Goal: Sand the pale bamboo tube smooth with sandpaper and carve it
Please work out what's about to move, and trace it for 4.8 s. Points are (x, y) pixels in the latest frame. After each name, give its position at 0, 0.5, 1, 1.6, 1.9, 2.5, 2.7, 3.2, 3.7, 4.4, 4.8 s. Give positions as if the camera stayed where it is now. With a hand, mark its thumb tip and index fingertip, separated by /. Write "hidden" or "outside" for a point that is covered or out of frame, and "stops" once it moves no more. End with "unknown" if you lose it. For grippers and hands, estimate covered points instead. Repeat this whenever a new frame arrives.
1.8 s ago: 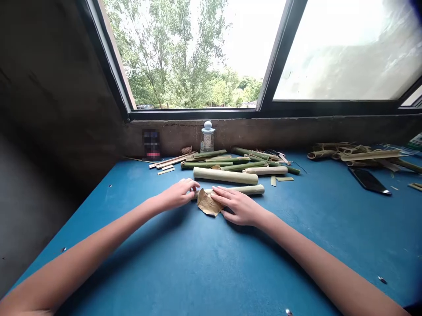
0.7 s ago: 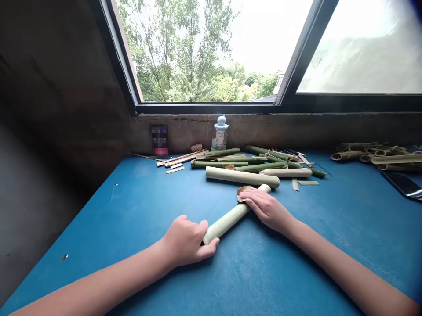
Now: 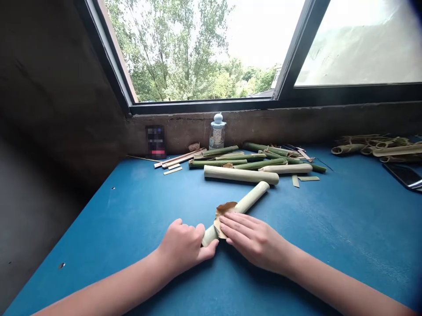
slender pale bamboo tube: (239, 209) (238, 213) (238, 213) (236, 218) (236, 217) (242, 222) (241, 225) (242, 216) (241, 219) stops
piece of tan and dark sandpaper: (224, 218) (235, 217) (229, 225) (251, 196) (245, 198) (265, 204) (256, 208) (264, 196) (249, 213) (259, 199) (251, 210)
left hand: (213, 240)/(195, 242) (215, 244)/(198, 244) (215, 245)/(199, 243) (216, 248)/(199, 245) (188, 204)/(178, 210) (155, 144)/(155, 130) (153, 146)/(156, 133) (148, 162)/(150, 155) (159, 162)/(156, 158) stops
right hand: (234, 236)/(221, 224) (231, 227)/(220, 215) (229, 229)/(219, 222) (239, 206)/(231, 206) (237, 207)/(230, 208) (243, 209)/(235, 207) (240, 217)/(230, 213) (239, 212)/(230, 208) (238, 228)/(225, 222) (242, 205)/(232, 201) (236, 226)/(223, 218)

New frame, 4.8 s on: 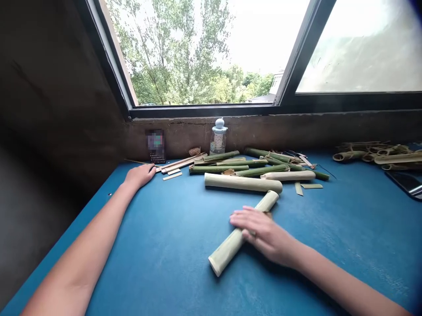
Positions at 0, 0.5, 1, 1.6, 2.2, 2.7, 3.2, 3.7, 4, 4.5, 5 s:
piece of tan and dark sandpaper: (257, 221) (239, 244) (259, 216) (264, 220) (250, 237) (250, 233) (262, 215) (257, 218) (263, 203) (264, 206) (260, 224)
left hand: (156, 168)/(155, 166) (156, 168)/(156, 167) (161, 167)/(159, 162) (161, 166)/(159, 160) (165, 162)/(163, 156) (164, 162)/(162, 155) (157, 160)/(152, 153) (169, 159)/(164, 151) (163, 163)/(163, 159) (158, 165)/(160, 160) (158, 165)/(162, 159)
right hand: (242, 239)/(227, 229) (239, 259)/(221, 244) (245, 235)/(230, 225) (243, 234)/(230, 222) (236, 276)/(218, 256) (239, 253)/(224, 237) (249, 222)/(237, 213) (241, 240)/(225, 229) (251, 214)/(239, 206) (250, 222)/(237, 213) (245, 234)/(232, 222)

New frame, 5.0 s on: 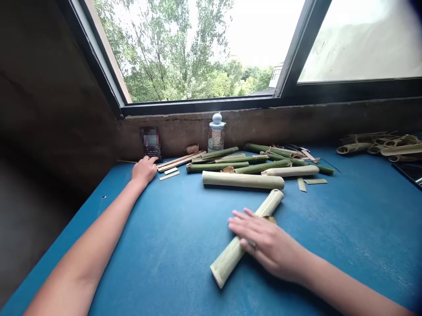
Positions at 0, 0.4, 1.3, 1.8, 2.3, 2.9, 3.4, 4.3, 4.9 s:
slender pale bamboo tube: (247, 235) (247, 237) (243, 233) (247, 230) (246, 224) (243, 224) (247, 217) (307, 214) (261, 179)
piece of tan and dark sandpaper: (260, 225) (266, 218) (259, 220) (245, 239) (251, 226) (265, 195) (274, 203) (285, 219) (314, 237)
left hand: (153, 164)/(158, 159) (153, 160)/(152, 149) (155, 164)/(159, 166) (157, 164)/(160, 166) (158, 164)/(160, 165) (248, 238)/(231, 221) (225, 219)/(209, 202) (245, 67)/(235, 144) (213, 107)/(206, 141)
right hand: (244, 236)/(231, 223) (249, 223)/(237, 213) (240, 233)/(227, 225) (234, 258)/(217, 243) (240, 241)/(225, 229) (264, 197)/(253, 195) (272, 196)/(261, 204) (272, 197)/(271, 202) (292, 187)/(284, 222)

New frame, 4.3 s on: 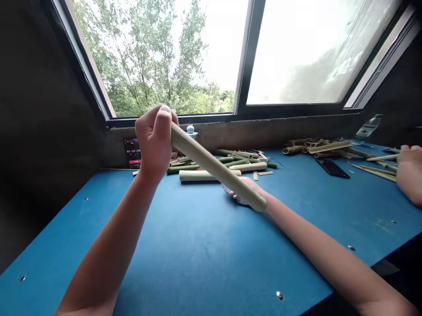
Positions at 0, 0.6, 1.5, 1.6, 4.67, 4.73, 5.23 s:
slender pale bamboo tube: (211, 164) (206, 161) (190, 159) (185, 158) (224, 154) (224, 156) (212, 157)
piece of tan and dark sandpaper: (235, 196) (245, 199) (231, 207) (230, 205) (253, 181) (246, 188) (244, 211)
left hand: (170, 105)/(176, 133) (173, 119)/(170, 138) (151, 103)/(155, 120) (143, 102)/(149, 118) (234, 147)/(232, 153) (240, 152)/(235, 157) (231, 155)/(226, 161)
right hand: (226, 181)/(226, 185) (232, 169)/(229, 194) (219, 179)/(219, 194) (223, 176)/(220, 190) (255, 158)/(250, 166) (244, 163)/(242, 169) (218, 191)/(228, 205)

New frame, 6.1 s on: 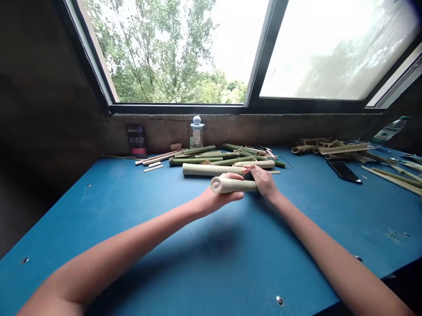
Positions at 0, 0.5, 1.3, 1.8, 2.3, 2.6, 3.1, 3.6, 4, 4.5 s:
slender pale bamboo tube: (237, 185) (219, 208) (214, 191) (210, 190) (208, 194) (214, 195) (260, 167) (274, 183) (254, 189) (254, 189)
thick pale bamboo tube: (215, 170) (215, 170) (215, 170) (215, 170) (215, 170) (215, 170) (216, 173) (194, 207) (189, 225) (192, 220)
piece of tan and dark sandpaper: (250, 176) (240, 185) (217, 199) (217, 189) (226, 181) (221, 194) (260, 168) (245, 169) (214, 187) (186, 217)
left hand: (246, 196)/(243, 182) (198, 249)/(197, 225) (203, 226)/(190, 225) (198, 221)/(180, 229) (198, 220)/(179, 226) (193, 182)/(188, 176) (196, 181)/(195, 171) (168, 237)/(172, 216) (171, 265)/(183, 244) (173, 272)/(181, 248)
right hand: (252, 165)/(242, 169) (236, 177)/(230, 180) (204, 214)/(195, 208) (215, 205)/(203, 199) (226, 185)/(217, 185) (218, 203)/(210, 192) (254, 170)/(253, 161) (247, 177)/(236, 165) (215, 192)/(206, 184) (189, 225)/(175, 223)

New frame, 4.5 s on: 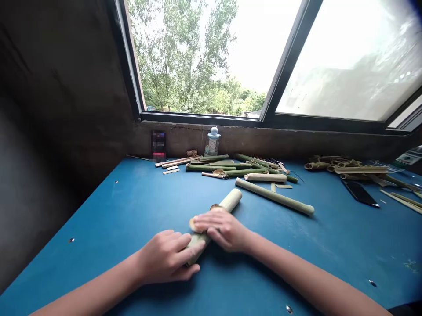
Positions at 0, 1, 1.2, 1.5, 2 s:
thick pale bamboo tube: (214, 221) (211, 236) (212, 241) (213, 248) (210, 249)
piece of tan and dark sandpaper: (206, 219) (222, 200) (210, 226) (222, 213) (214, 222)
left hand: (196, 264)/(203, 245) (201, 302)/(207, 299) unknown
right hand: (209, 226)/(196, 223) (222, 206)/(212, 208) (214, 233)/(203, 234) (219, 223)/(209, 223) (216, 234)/(203, 228)

